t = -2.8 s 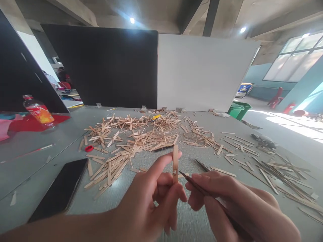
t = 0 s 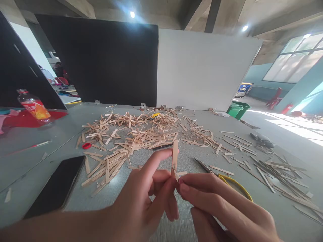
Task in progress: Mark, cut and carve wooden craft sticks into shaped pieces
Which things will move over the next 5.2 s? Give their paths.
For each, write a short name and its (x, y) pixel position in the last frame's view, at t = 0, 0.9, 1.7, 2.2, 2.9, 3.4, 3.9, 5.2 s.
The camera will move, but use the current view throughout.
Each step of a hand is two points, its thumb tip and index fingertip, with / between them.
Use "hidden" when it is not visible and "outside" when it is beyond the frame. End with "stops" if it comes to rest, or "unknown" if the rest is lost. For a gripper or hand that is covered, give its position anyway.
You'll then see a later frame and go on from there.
notched wooden craft stick: (175, 163) (173, 162) (173, 164) (172, 163) (168, 156) (170, 157) (170, 158) (175, 166)
slim dark craft knife: (211, 216) (207, 207) (217, 211) (212, 216) (203, 199) (204, 205) (206, 203) hidden
left hand: (180, 175)/(178, 154) (180, 174)/(180, 164) (181, 177)/(178, 168) (183, 179)/(175, 160) (178, 163)/(171, 152) (180, 167)/(175, 157) (178, 168)/(173, 161) (189, 178)/(180, 173)
right hand: (199, 197)/(182, 198) (190, 194)/(179, 194) (197, 199)/(182, 187) (193, 199)/(178, 190) (188, 190)/(176, 177) (187, 189)/(175, 181) (187, 192)/(174, 181) unknown

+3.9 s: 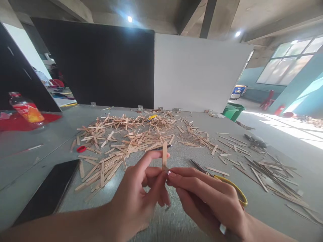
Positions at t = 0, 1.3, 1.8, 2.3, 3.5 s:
notched wooden craft stick: (165, 160) (169, 168) (171, 172) (170, 172) (169, 166)
slim dark craft knife: (198, 204) hidden (202, 220) hidden (213, 218)
left hand: (172, 170)/(167, 163) (182, 180)/(173, 175) (181, 181)/(175, 178) (181, 183)/(173, 178) (175, 175)/(172, 172)

